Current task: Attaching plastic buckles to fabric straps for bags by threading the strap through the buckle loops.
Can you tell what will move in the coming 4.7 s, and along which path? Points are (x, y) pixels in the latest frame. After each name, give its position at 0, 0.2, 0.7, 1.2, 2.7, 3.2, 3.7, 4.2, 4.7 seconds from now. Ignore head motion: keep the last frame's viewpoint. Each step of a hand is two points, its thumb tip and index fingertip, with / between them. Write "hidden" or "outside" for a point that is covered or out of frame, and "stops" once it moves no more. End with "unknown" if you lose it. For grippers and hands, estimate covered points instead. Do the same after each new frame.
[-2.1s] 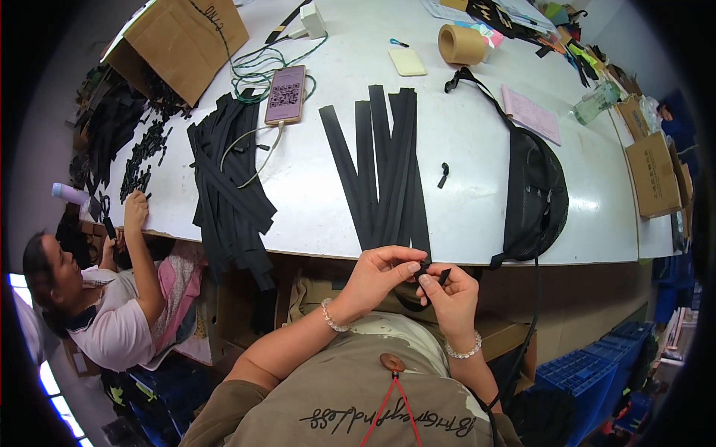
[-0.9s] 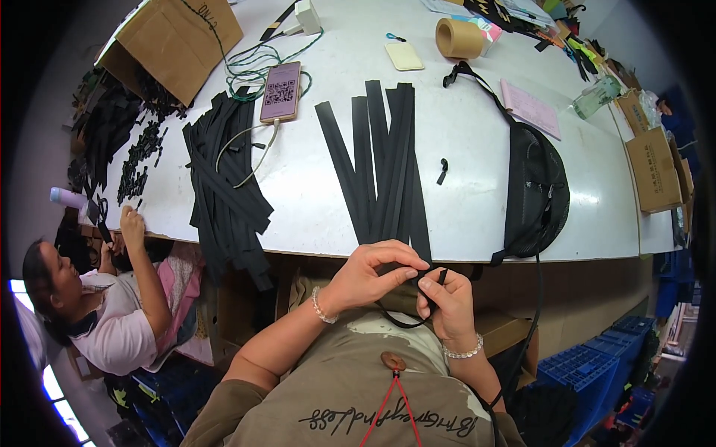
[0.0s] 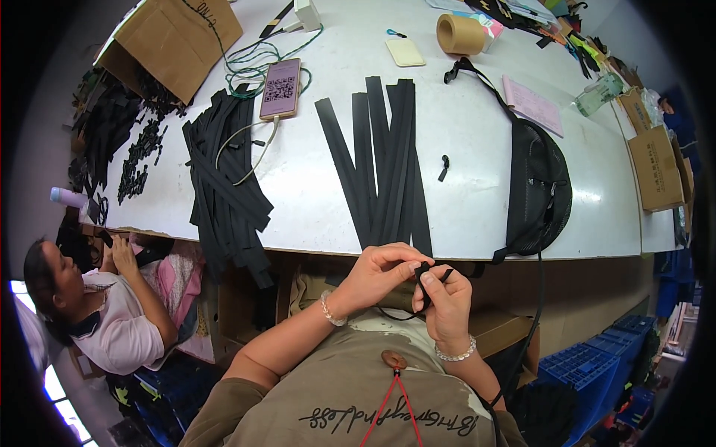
black zipper strip: (401, 318) (406, 301) (410, 279) (400, 289) (413, 291) (421, 278) (418, 278) (418, 276) (422, 271)
small black zipper slider: (423, 267) (412, 254) (421, 252) (414, 251) (422, 271) (421, 272) hidden hidden hidden
left hand: (419, 268)/(430, 263) (413, 260)/(421, 243) (413, 255)/(420, 245) (406, 253)/(417, 246) (415, 270)/(424, 269) (415, 280)/(426, 263) (419, 283)/(420, 258) (418, 277)/(417, 253) (420, 279)/(418, 274)
right hand: (426, 277)/(422, 280) (433, 270)/(430, 274) (431, 276)/(436, 266) (437, 277)/(432, 287) (433, 275)/(428, 282) (434, 276)/(429, 281) (427, 278)/(426, 267) (429, 273)/(427, 265) (433, 271)/(431, 263)

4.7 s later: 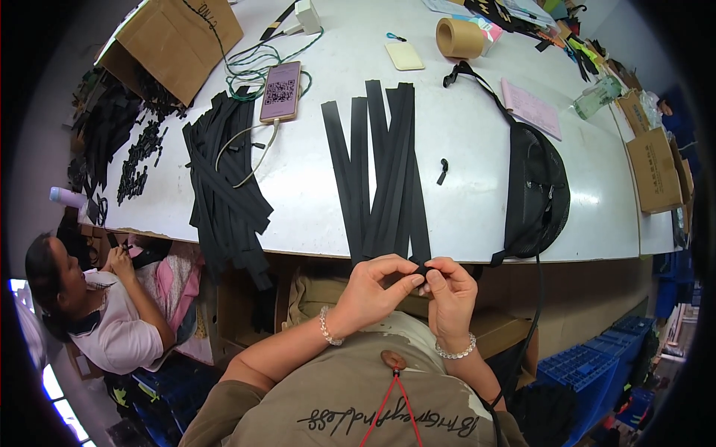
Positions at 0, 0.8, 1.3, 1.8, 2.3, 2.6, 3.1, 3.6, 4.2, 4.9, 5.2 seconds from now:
black zipper strip: (421, 274) (415, 276) (416, 274) (416, 288) (431, 299) (431, 291) (360, 296) (356, 295) (438, 289) (420, 292) (414, 291)
small black zipper slider: hidden hidden hidden (424, 269) (442, 274) (440, 267) (439, 268) (440, 269) (447, 281) (427, 278) (417, 277)
left hand: (419, 281)/(417, 277) (417, 280)/(416, 276) (413, 271)/(414, 267) (417, 277)/(417, 272) (440, 283)/(439, 286) (437, 275)/(433, 275) (434, 268)/(433, 274) (433, 266)/(435, 269) (437, 283)/(440, 279) (427, 279)/(429, 270) (416, 270)/(413, 265)
right hand: (432, 274)/(430, 266) (425, 273)/(423, 265) (433, 274)/(430, 264) (434, 276)/(432, 274) (450, 280)/(448, 282) (448, 272)/(447, 275) (448, 271)/(446, 275) (448, 267)/(446, 271) (457, 289)/(457, 286) (430, 281)/(422, 262) (420, 269)/(416, 262)

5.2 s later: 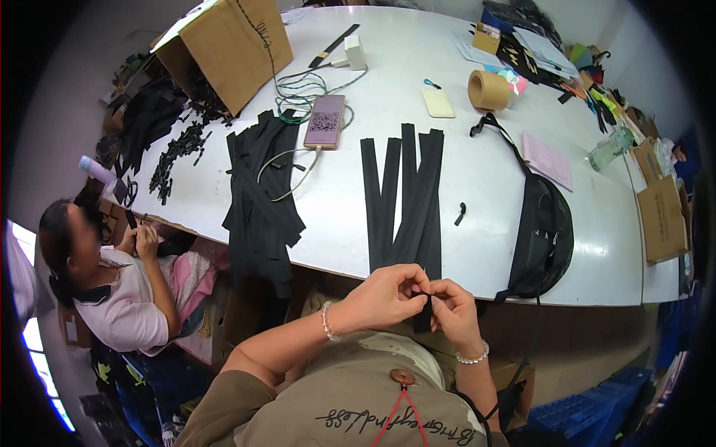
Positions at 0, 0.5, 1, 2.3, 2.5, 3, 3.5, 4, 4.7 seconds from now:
black zipper strip: (423, 318) (417, 322) (428, 325) (424, 295) (420, 298) (359, 288) (241, 200) stops
black zipper strip: (418, 212) (418, 212) (418, 212) (418, 212) (418, 212) (418, 212) (418, 212) (418, 214) (456, 207)
small black zipper slider: (428, 303) (411, 297) (416, 290) (425, 273) (418, 278) hidden hidden hidden hidden
left hand: (428, 297)/(426, 292) (415, 285)/(416, 294) (421, 276)/(421, 287) (430, 267)/(438, 263) (421, 254)/(430, 261) (340, 210)/(350, 222) (234, 135)/(221, 135) (423, 218)/(405, 203) (423, 270)/(444, 246)
right hand: (431, 298)/(429, 291) (416, 297)/(412, 298) (424, 294)/(417, 297) (429, 283)/(422, 282) (427, 285)/(420, 283) (402, 292)/(394, 279) (461, 250)/(458, 244) (463, 216)/(468, 216) (449, 219)/(451, 203)

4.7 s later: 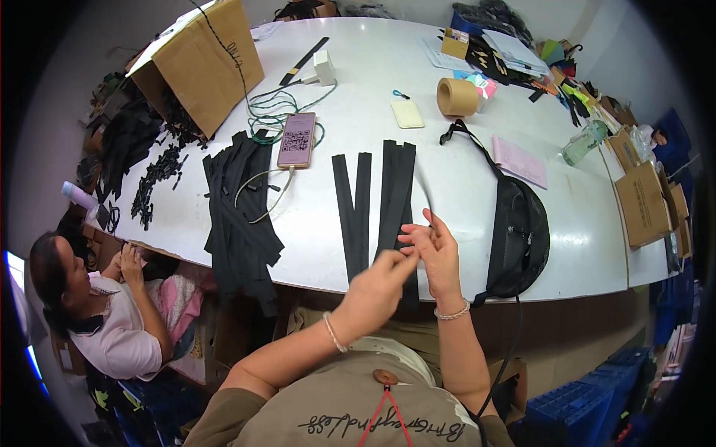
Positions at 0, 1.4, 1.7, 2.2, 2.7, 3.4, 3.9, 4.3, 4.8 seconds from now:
black zipper strip: (426, 218) (406, 278) (368, 255) (391, 259) (399, 264) (357, 324) (381, 323) (405, 316) (416, 297)
left hand: (399, 280)/(417, 256) (393, 261)/(398, 264) (298, 205)/(297, 205) (292, 211)/(293, 216) (290, 224)/(291, 228) (377, 268)/(378, 277) (402, 297)/(395, 307) (418, 295)/(411, 303) (416, 266)/(424, 273)
right hand: (421, 229)/(422, 213) (409, 303)/(423, 277) (431, 321)/(428, 308) (451, 305)/(466, 291) (459, 303)/(482, 285) (418, 343)/(415, 332) (423, 313)/(428, 291) (422, 300)/(427, 299) (426, 298)/(435, 298)

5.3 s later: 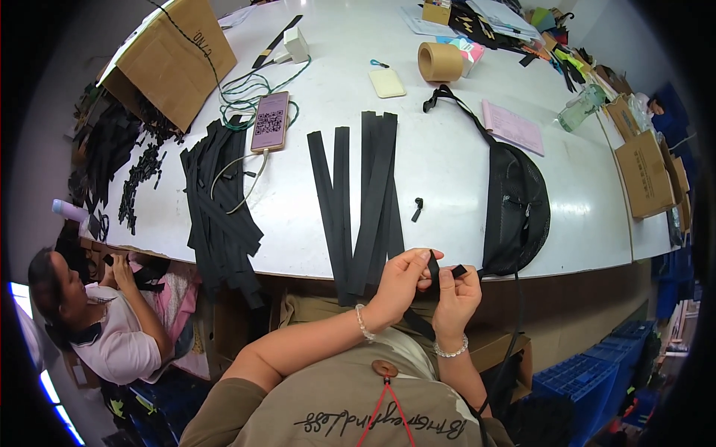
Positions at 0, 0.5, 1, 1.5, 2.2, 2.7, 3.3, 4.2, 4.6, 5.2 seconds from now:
black zipper strip: (418, 320) (408, 320) (417, 325) (420, 329) (418, 335) (417, 336) (413, 331) (416, 314) (413, 315) (408, 310)
small black zipper slider: (417, 209) (420, 204) (418, 260) (416, 266) (416, 274) (417, 275) (418, 276) (412, 276) stops
left hand: (430, 256)/(442, 261) (424, 204)/(424, 192) (414, 259)/(425, 251) (407, 266)/(422, 261) (410, 274)/(425, 269) (410, 275)/(425, 273) (412, 280)/(427, 272) (405, 279)/(406, 278) stops
right hand: (442, 273)/(447, 271) (451, 277)/(458, 275) (448, 276)/(450, 263) (438, 283)/(436, 276) (424, 287)/(418, 293) (424, 287)/(418, 290) (425, 281)/(420, 291) (417, 285)/(417, 269) (413, 289)/(412, 276) (415, 283)/(415, 273)

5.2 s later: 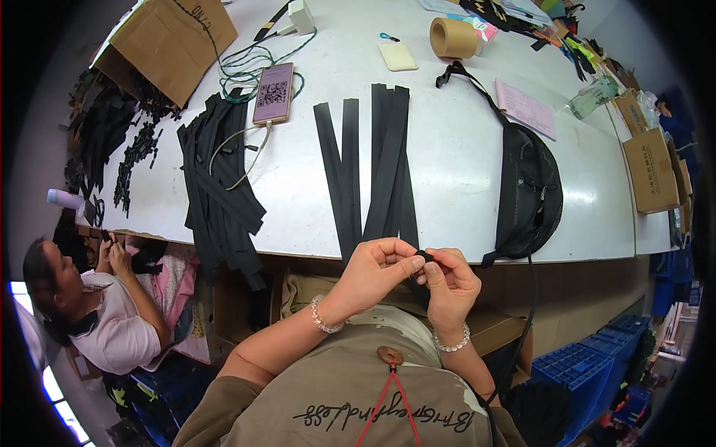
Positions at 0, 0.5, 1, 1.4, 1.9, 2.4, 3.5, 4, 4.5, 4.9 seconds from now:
black zipper strip: (421, 293) (419, 290) (419, 278) (410, 300) (409, 302) (409, 301) (412, 300) (414, 297) stops
small black zipper slider: (423, 256) (423, 252) (418, 241) (421, 254) (423, 258) (422, 261) (420, 267) (421, 262) stops
left hand: (419, 263)/(422, 261) (418, 258)/(419, 260) (413, 245)/(420, 235) (416, 256)/(426, 246) (417, 261)/(426, 252) (416, 264)/(424, 258) (415, 268)/(423, 265) (417, 272)/(427, 256) (420, 272)/(427, 258) (417, 267)/(423, 253)
right hand: (429, 264)/(429, 253) (428, 262)/(428, 249) (419, 268)/(422, 266) (433, 265)/(430, 277) (430, 271)/(434, 282) (426, 273)/(431, 281) (425, 274)/(430, 280) (434, 265)/(430, 270) stops

